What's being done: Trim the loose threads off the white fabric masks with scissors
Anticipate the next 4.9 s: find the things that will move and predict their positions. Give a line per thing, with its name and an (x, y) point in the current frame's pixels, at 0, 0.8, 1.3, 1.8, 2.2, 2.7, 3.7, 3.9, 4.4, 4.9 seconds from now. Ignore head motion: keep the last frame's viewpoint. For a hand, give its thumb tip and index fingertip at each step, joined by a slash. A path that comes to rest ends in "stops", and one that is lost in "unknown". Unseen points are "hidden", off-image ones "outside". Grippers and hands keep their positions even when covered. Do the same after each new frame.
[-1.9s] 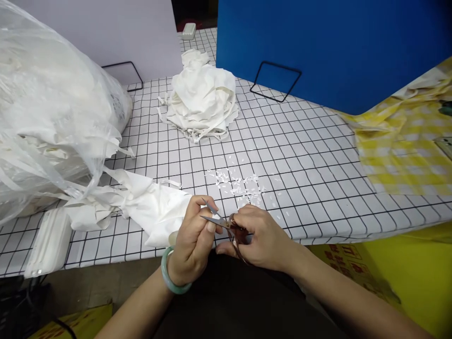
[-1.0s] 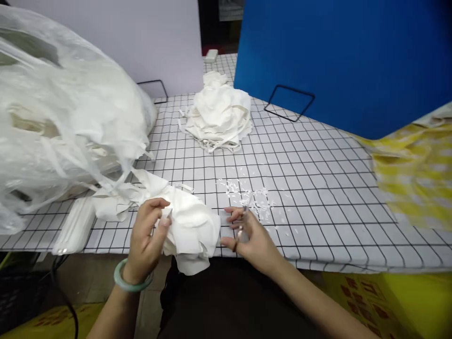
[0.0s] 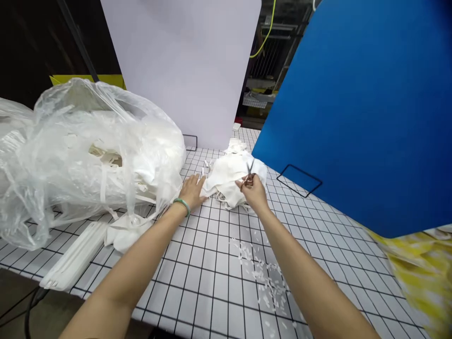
metal scissors: (250, 174) (257, 145) (190, 246) (255, 291) outside outside outside outside outside (235, 338)
white fabric mask: (226, 176) (236, 172) (236, 179) hidden hidden hidden hidden hidden hidden hidden
white fabric mask: (136, 233) (170, 261) (166, 267) (199, 282) outside (178, 314) (180, 301) (180, 304) (179, 306) (187, 318)
left hand: (205, 195)/(205, 181) (156, 296)/(161, 289) (138, 242)/(156, 234) (178, 249)/(188, 244) (158, 287)/(164, 291) (128, 285)/(148, 269) (159, 290)/(166, 284) (165, 288)/(169, 288) unknown
right hand: (235, 182)/(242, 181) (255, 149)/(258, 151) (188, 248)/(194, 239) (225, 305)/(235, 298) outside outside outside outside outside outside

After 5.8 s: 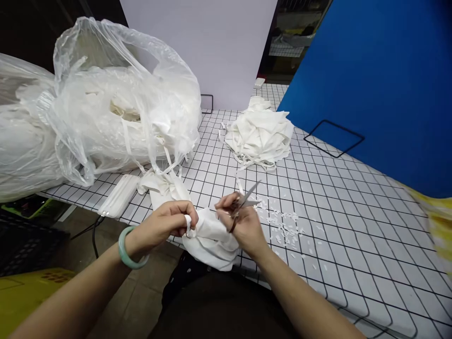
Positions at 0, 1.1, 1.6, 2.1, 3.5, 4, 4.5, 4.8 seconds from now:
metal scissors: (241, 203) (224, 209) (247, 226) (260, 233) (281, 239) (299, 225) (267, 212) (265, 219)
white fabric mask: (210, 239) (208, 239) (220, 240) (211, 217) (224, 211) (215, 210) (214, 229) (216, 235)
left hand: (193, 222)/(193, 226) (206, 213)/(207, 229) (232, 204)/(239, 219) (249, 217)/(252, 230) (280, 223)/(281, 235) (277, 232)/(287, 242) (204, 188)/(212, 186) (222, 201)/(215, 206)
right hand: (214, 215)/(223, 208) (212, 215)/(215, 212) (226, 225)/(231, 223) (245, 245)/(267, 250) (266, 240)/(291, 262) (269, 231)/(271, 221) (242, 217)/(254, 213) (244, 223)/(250, 220)

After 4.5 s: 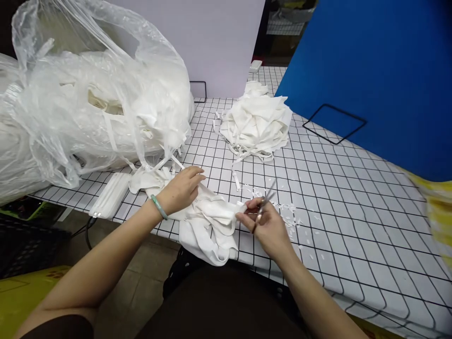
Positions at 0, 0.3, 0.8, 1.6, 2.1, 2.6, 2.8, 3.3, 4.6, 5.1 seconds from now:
metal scissors: (262, 206) (260, 213) (260, 220) (273, 198) (274, 200) (242, 198) (241, 215) (258, 230) (277, 232) (313, 227)
white fabric mask: (208, 226) (211, 232) (203, 224) (206, 219) (212, 244) (219, 243) (215, 245) (242, 240) (240, 209) (240, 225)
left hand: (197, 184)/(205, 182) (216, 197)/(209, 203) (207, 167)/(198, 171) (172, 172)/(182, 172) (247, 230)/(223, 241) (231, 201)/(236, 213) (223, 188)/(231, 207) (244, 216)/(248, 230) (272, 220)/(279, 235) (215, 194)/(218, 212)
right hand: (237, 213)/(249, 208) (239, 218)/(245, 215) (231, 221)/(238, 219) (246, 202)/(255, 201) (247, 206)/(255, 203) (218, 208)/(222, 212) (220, 223)/(225, 221) (242, 245)/(266, 247) (264, 237)/(291, 253) (283, 232)/(283, 221)

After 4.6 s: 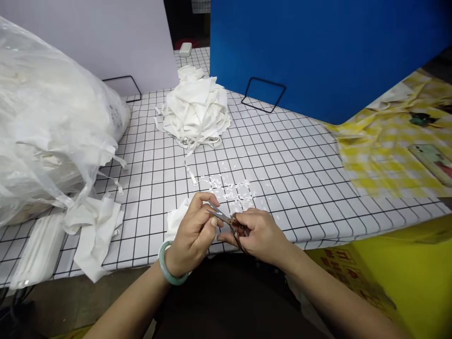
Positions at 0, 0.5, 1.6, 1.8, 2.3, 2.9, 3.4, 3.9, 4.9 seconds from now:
metal scissors: (230, 221) (256, 204) (179, 173) (175, 190) (188, 195) (158, 217) (174, 174) (178, 213) (208, 220)
white fabric mask: (179, 219) (174, 242) (167, 109) hidden hidden hidden hidden hidden hidden
white fabric mask: (95, 231) (95, 231) (65, 249) (82, 242) (145, 235) (121, 233) (126, 221) (100, 231) (140, 221)
left hand: (215, 216)/(225, 229) (135, 219)/(144, 239) (124, 210)/(125, 197) (133, 212)/(140, 204) (108, 222)/(116, 220) (108, 219)/(117, 225) (143, 237)/(154, 245) (139, 214)/(158, 225) (186, 218)/(198, 229)
right hand: (217, 233)/(246, 236) (232, 220)/(235, 207) (170, 187)/(185, 182) (157, 205)/(174, 194) (175, 205)/(186, 194) (138, 244)/(155, 223) (154, 194)/(168, 181) (163, 234)/(175, 220) (197, 242)/(221, 232)

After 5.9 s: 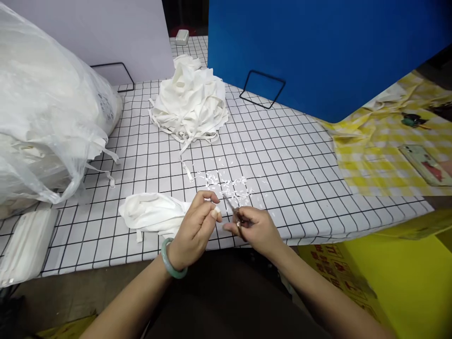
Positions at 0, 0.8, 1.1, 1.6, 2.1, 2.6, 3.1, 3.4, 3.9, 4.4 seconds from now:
metal scissors: (234, 213) (175, 196) (185, 199) (190, 207) (175, 213) (183, 218) (184, 224) (193, 226) (194, 228) (206, 225)
white fabric mask: (155, 214) (147, 237) (152, 236) (143, 239) (144, 242) (147, 251) (110, 266) (120, 256) (122, 249) (132, 243)
left hand: (215, 209)/(221, 223) (107, 217)/(108, 222) (117, 210)/(126, 206) (142, 200)/(149, 209) (142, 235)/(153, 250) (142, 236)/(158, 245) (154, 229)/(171, 236) (164, 228)/(177, 234) (170, 230)/(182, 233) (184, 223)/(194, 233)
right hand: (222, 225)/(241, 228) (165, 210)/(172, 200) (177, 211)/(182, 203) (174, 220)/(184, 209) (167, 225)/(163, 215) (167, 226)/(167, 220) (173, 248)/(191, 235) (179, 250)/(204, 239) (179, 250)/(209, 240) (192, 240)/(222, 237)

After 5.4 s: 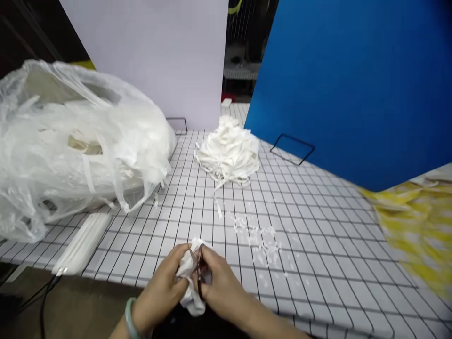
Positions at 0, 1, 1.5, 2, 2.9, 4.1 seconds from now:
metal scissors: (198, 266) (157, 187) (193, 182) (201, 208) (194, 220) (212, 242)
white fabric mask: (192, 276) (212, 147) hidden hidden hidden hidden
white fabric mask: hidden hidden (162, 195) (191, 246) (148, 230) (150, 250)
right hand: (197, 279)/(195, 272) (143, 203)/(156, 194) (179, 192)/(188, 189) (186, 216)/(197, 207) (188, 229)/(190, 225) (192, 255)/(204, 248)

